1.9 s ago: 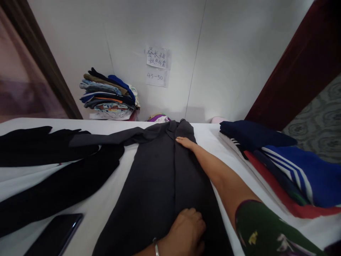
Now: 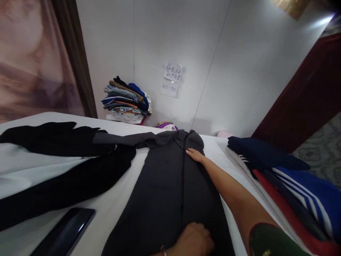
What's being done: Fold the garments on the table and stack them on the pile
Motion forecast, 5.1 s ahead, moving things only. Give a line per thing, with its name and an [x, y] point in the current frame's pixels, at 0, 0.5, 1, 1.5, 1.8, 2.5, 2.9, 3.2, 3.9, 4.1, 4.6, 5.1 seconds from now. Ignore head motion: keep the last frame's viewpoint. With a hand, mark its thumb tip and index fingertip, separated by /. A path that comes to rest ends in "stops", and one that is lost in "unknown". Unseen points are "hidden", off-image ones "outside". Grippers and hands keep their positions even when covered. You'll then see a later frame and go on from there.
dark gray jacket: [169, 193] [172, 198] [176, 189] [171, 186] [172, 186] [170, 187] [171, 192] [173, 191] [179, 199] [180, 200] [177, 201] [196, 197]
left hand: outside/[203, 252] outside [208, 247]/[198, 241] [125, 148]/[124, 140] [122, 145]/[122, 144] [127, 146]/[131, 144] [137, 182]/[136, 176] [131, 186]/[125, 184] [183, 178]/[181, 179] [172, 187]/[172, 183] [138, 210]/[133, 192] [195, 221]/[194, 201]
right hand: [186, 151]/[188, 149] [188, 172]/[191, 163] [189, 190]/[191, 177] [189, 190]/[191, 177] [189, 190]/[190, 177] [189, 189]/[191, 177] [189, 189]/[191, 177] [189, 189]/[191, 176] [177, 177]/[174, 163] [171, 189]/[168, 180] [199, 112]/[198, 110] [227, 106]/[227, 104]

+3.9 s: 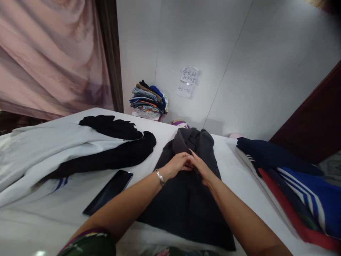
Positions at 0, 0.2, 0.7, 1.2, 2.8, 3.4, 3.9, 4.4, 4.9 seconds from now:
dark gray jacket: [188, 179] [188, 181] [186, 181] [201, 180] [194, 174] stops
left hand: [193, 158]/[191, 159] [184, 164]/[184, 162] [159, 179]/[155, 168] [199, 189]/[200, 178] [189, 134]/[192, 138] [192, 136]/[189, 135] [202, 153]/[200, 147] [210, 170]/[209, 159] [210, 169]/[209, 159]
right hand: [189, 157]/[186, 149] [184, 165]/[181, 160] [209, 112]/[208, 110] [234, 108]/[234, 106] [202, 144]/[199, 142] [208, 146]/[206, 148] [205, 141]/[206, 137] [196, 142]/[197, 139] [200, 149]/[200, 146]

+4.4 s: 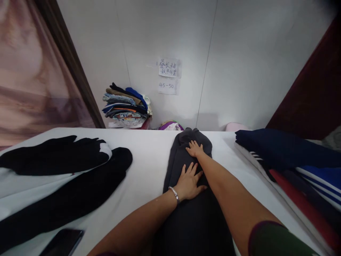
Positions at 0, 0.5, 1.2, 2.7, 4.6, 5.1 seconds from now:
dark gray jacket: [193, 186] [193, 192] [193, 203] [193, 200] [191, 190] [191, 189]
left hand: [207, 188]/[204, 171] [207, 187]/[204, 171] [174, 217]/[169, 200] [203, 227]/[196, 196] stops
right hand: [186, 147]/[188, 143] [191, 158]/[191, 153] [207, 243]/[202, 215] [169, 152]/[171, 141] [201, 141]/[204, 140] [199, 142]/[201, 144]

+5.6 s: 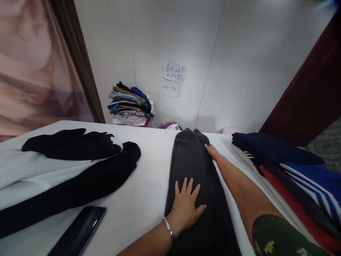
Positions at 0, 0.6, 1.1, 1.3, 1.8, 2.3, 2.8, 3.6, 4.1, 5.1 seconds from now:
dark gray jacket: [196, 183] [197, 190] [196, 189] [199, 193] [199, 196] [201, 195] [200, 193] [201, 193] [201, 200] [196, 193]
left hand: [206, 207]/[200, 185] [207, 205]/[200, 184] [205, 199]/[197, 183] [207, 206]/[199, 187] [212, 217]/[205, 194] [193, 217]/[192, 204] outside/[203, 246] outside/[199, 248] [215, 251]/[211, 214] [216, 253]/[213, 215]
right hand: [204, 144]/[207, 144] [213, 169]/[220, 161] [218, 195]/[223, 180] [220, 214]/[216, 193] outside/[228, 255] [246, 239]/[233, 220] outside/[216, 240] outside [221, 184]/[215, 177] [197, 158]/[194, 156]

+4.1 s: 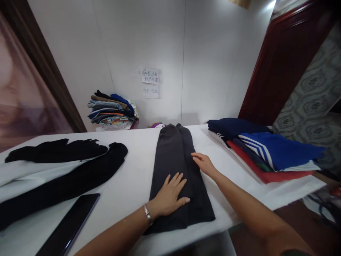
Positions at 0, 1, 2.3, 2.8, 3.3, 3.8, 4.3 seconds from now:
dark gray jacket: [177, 171] [177, 170] [173, 166] [173, 165] [172, 164] [173, 165] [174, 167]
left hand: [188, 199]/[187, 179] [189, 200]/[188, 179] [189, 206]/[189, 181] [190, 203]/[189, 180] [189, 203]/[188, 181] [189, 205]/[189, 181] [189, 200]/[189, 180]
right hand: [194, 157]/[190, 154] [178, 145]/[176, 144] [176, 139]/[178, 137] unknown

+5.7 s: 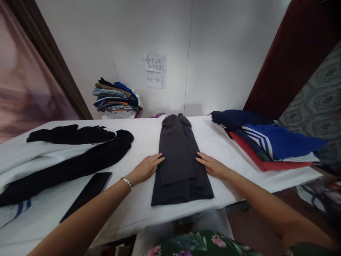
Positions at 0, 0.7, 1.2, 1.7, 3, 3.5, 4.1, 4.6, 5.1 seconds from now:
dark gray jacket: [180, 155] [181, 157] [182, 146] [177, 133] [187, 154] stops
left hand: [154, 167]/[164, 159] [163, 169]/[172, 163] [165, 145]/[170, 142] unknown
right hand: [205, 167]/[195, 159] [200, 168]/[193, 163] [202, 140]/[195, 141] [190, 125]/[187, 130] [203, 145]/[207, 142] [199, 138]/[201, 131] [198, 137]/[199, 133] stops

